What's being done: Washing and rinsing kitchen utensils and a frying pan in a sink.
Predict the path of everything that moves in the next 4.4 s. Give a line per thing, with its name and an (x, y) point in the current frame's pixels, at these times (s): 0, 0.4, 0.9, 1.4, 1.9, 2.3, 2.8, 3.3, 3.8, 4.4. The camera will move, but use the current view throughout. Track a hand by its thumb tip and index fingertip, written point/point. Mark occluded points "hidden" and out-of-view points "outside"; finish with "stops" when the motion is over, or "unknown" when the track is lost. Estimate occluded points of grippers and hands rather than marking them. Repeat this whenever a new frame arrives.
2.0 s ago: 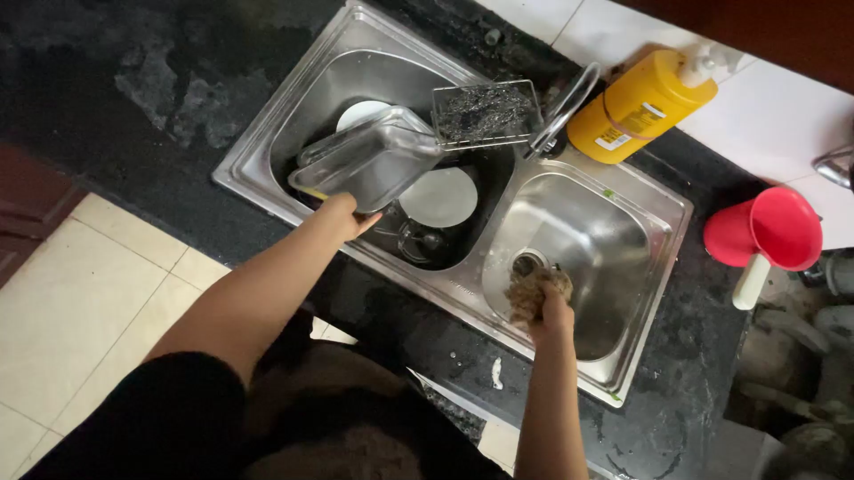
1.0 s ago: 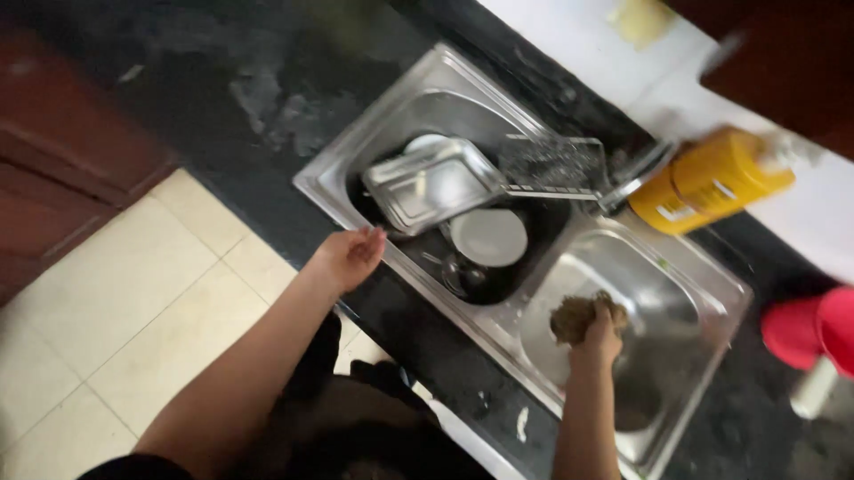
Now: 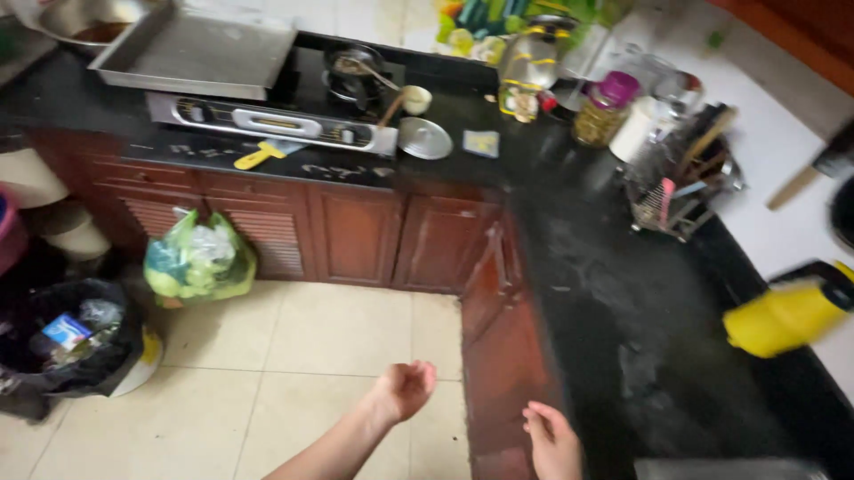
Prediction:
pair of wooden chopsticks: (392, 109) (392, 109) (392, 109) (392, 109) (394, 95) (433, 70) (383, 54) (368, 63) (366, 70) (450, 166)
slotted metal spatula: (370, 73) (370, 73) (370, 73) (370, 73) (370, 73) (373, 69) (374, 31) (357, 47) (354, 52) (439, 147)
small cream bowl: (415, 99) (415, 99) (415, 99) (415, 99) (415, 99) (415, 99) (415, 99) (415, 96) (448, 77) (497, 208)
left hand: (417, 369)/(415, 362) (321, 313)/(322, 304) (265, 221)/(268, 216) (347, 110)/(353, 107) (388, 75)/(395, 85) (388, 83)/(392, 84) (383, 53)/(389, 64) (371, 64)/(374, 72) (366, 68)/(371, 73) (437, 174)/(442, 181)
right hand: (530, 417)/(531, 408) (441, 313)/(440, 309) (395, 180)/(394, 179) (412, 131)/(414, 133) (381, 117)/(384, 133) (420, 91)/(414, 105) (388, 72)/(387, 85) (417, 113)/(416, 111) (454, 93)/(454, 89) (487, 233)/(489, 231)

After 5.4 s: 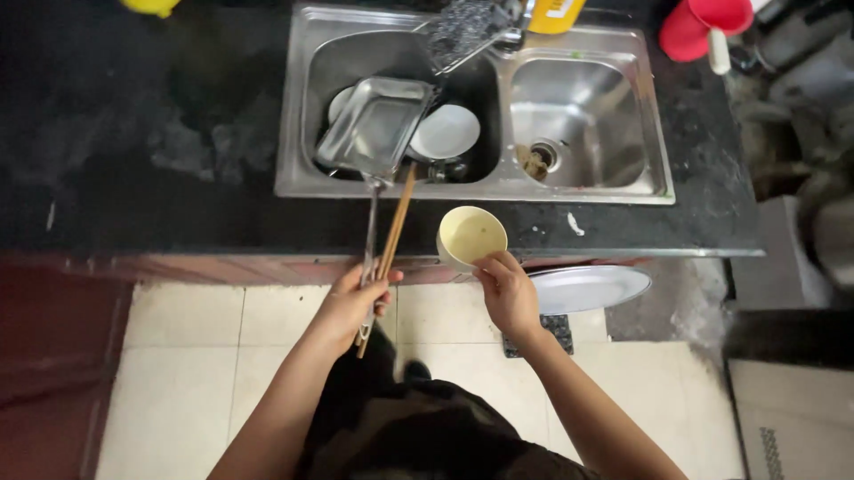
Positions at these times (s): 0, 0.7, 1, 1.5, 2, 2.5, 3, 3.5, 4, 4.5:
brown dishcloth: (531, 161) (531, 161) (531, 161) (531, 161) (530, 161) (544, 148) outside outside outside (563, 75)
pair of wooden chopsticks: (387, 256) (462, 191) (482, 180) (510, 168) (510, 167) (481, 185) (542, 166) (538, 160) stops
slotted metal spatula: (372, 240) (474, 162) (510, 143) (535, 146) (540, 137) (513, 160) (579, 127) hidden hidden hidden
small cream bowl: (472, 239) (599, 152) (616, 139) (602, 169) stops
left hand: (389, 280)/(387, 265) (463, 201)/(470, 192) (500, 184)/(503, 170) (525, 186)/(523, 172) (535, 178)/(533, 178) (489, 209)/(496, 187) (576, 146)/(559, 145) outside outside outside/(508, 5)
right hand: (475, 273)/(473, 268) (573, 199)/(576, 193) (595, 171)/(597, 167) (587, 188)/(588, 186) (526, 174)/(518, 155) (548, 135)/(546, 134) outside outside outside (583, 48)/(561, 53)

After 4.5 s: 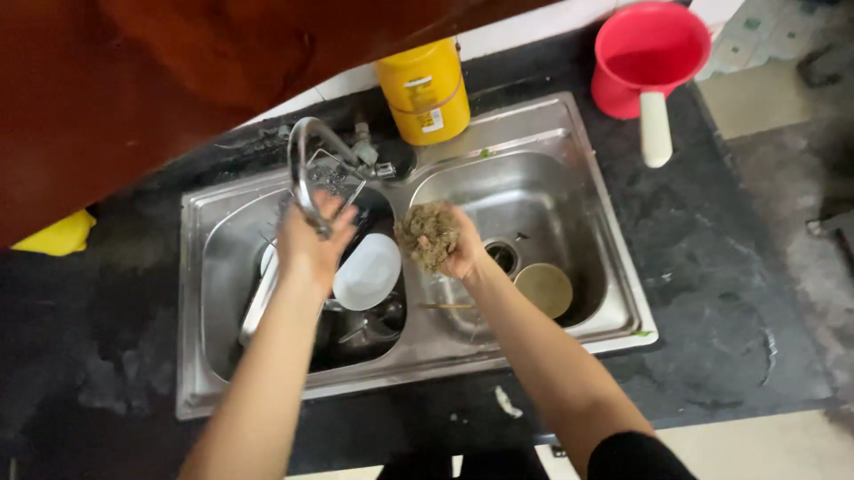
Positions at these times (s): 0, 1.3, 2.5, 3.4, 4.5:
brown dishcloth: (427, 235) hidden (580, 282) (483, 243) (490, 246)
slotted metal spatula: hidden hidden (488, 267) (459, 307) (452, 306)
left hand: (295, 192)/(318, 193) (460, 296)/(446, 289) (466, 292)/(464, 300) (444, 337)/(448, 347) (426, 337)/(412, 335)
right hand: (439, 199)/(417, 209) (372, 175)/(369, 164) (611, 262)/(582, 255) (484, 226)/(493, 231) (479, 219)/(486, 238)

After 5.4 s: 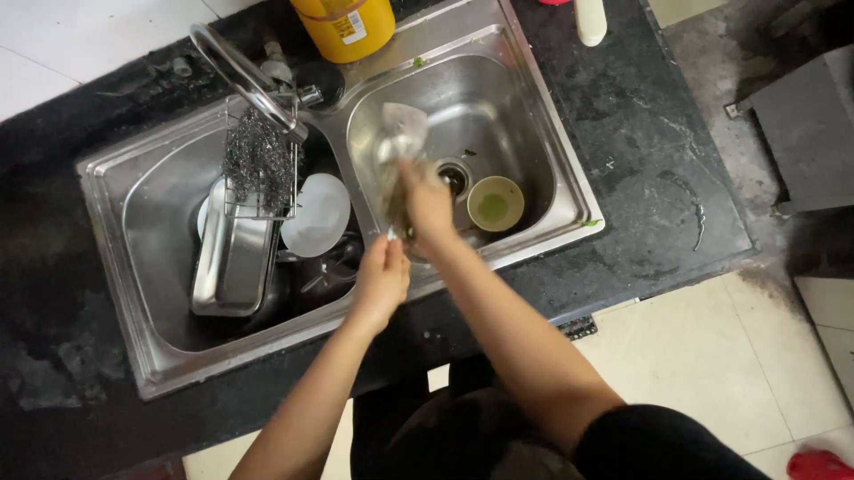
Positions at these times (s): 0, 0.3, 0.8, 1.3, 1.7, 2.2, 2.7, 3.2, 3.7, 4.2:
brown dishcloth: (403, 195) (412, 183) (406, 261) (399, 307) (486, 228) (545, 196) (539, 205) (439, 233) (468, 196) (470, 191)
pair of wooden chopsticks: (425, 242) (425, 242) (425, 242) (425, 242) (425, 242) (432, 227) (437, 215) (426, 246) (447, 219) (435, 256)
slotted metal spatula: (399, 180) (409, 209) (392, 251) (337, 272) (311, 235) (291, 247) stops
left hand: (393, 243)/(406, 253) (402, 249)/(416, 266) (365, 234)/(363, 262) (302, 234)/(298, 230) (317, 251)/(318, 246) (464, 223)/(450, 216) (405, 242)/(405, 240) (419, 243)/(430, 251) (417, 273)/(428, 271) (415, 299)/(419, 316)
right hand: (398, 154)/(402, 165) (409, 155)/(410, 167) (374, 245)/(390, 249) (365, 297)/(383, 299) (478, 215)/(480, 208) (554, 180)/(539, 196) (560, 180)/(528, 185) (432, 210)/(433, 222) (460, 174)/(473, 189) (468, 169)/(471, 176)

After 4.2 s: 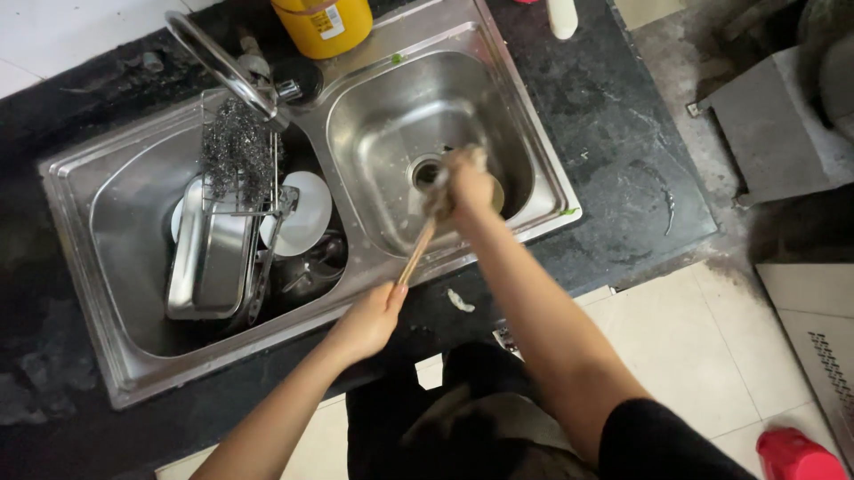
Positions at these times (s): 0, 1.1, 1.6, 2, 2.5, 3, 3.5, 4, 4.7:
brown dishcloth: (454, 181) (441, 174) (455, 184) hidden hidden hidden (363, 247) (363, 235) (361, 201)
pair of wooden chopsticks: (422, 243) (383, 241) (290, 244) (270, 242) stops
small cream bowl: (488, 195) (488, 195) (488, 195) (477, 187) (360, 193) (389, 219) (373, 213) (368, 210) (369, 194)
left hand: (402, 287)/(406, 305) (340, 296)/(341, 304) (285, 279)/(282, 265) (302, 305)/(294, 284) (347, 195)/(346, 169) (367, 219)/(371, 193) (361, 213)/(367, 185) (359, 190)/(358, 183) (362, 211)/(362, 202)
right hand: (450, 159)/(454, 167) (433, 162)/(440, 168) (448, 213)/(462, 186) (452, 208)/(458, 200) (353, 237)/(348, 226) (374, 244)/(376, 238) (367, 252)/(371, 239) (365, 264)/(371, 243) (342, 238)/(343, 194)

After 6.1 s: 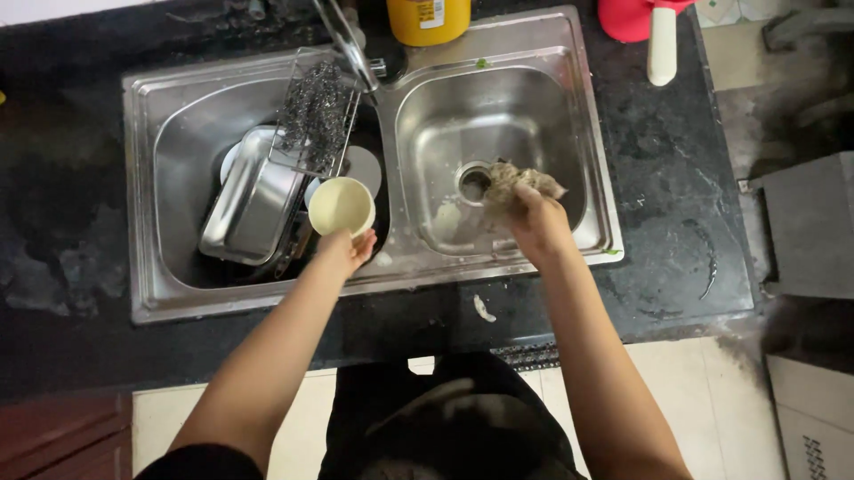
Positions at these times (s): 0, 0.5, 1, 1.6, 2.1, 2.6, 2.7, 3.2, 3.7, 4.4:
brown dishcloth: (518, 191) (519, 216) (467, 212) hidden hidden hidden hidden hidden hidden hidden
left hand: (346, 233)/(352, 232) (336, 228)/(342, 227) (276, 318)/(270, 312) outside outside outside outside outside outside outside
right hand: (511, 174)/(511, 182) (548, 175)/(520, 183) (471, 206)/(464, 204) (224, 306)/(221, 307) outside outside outside outside outside outside

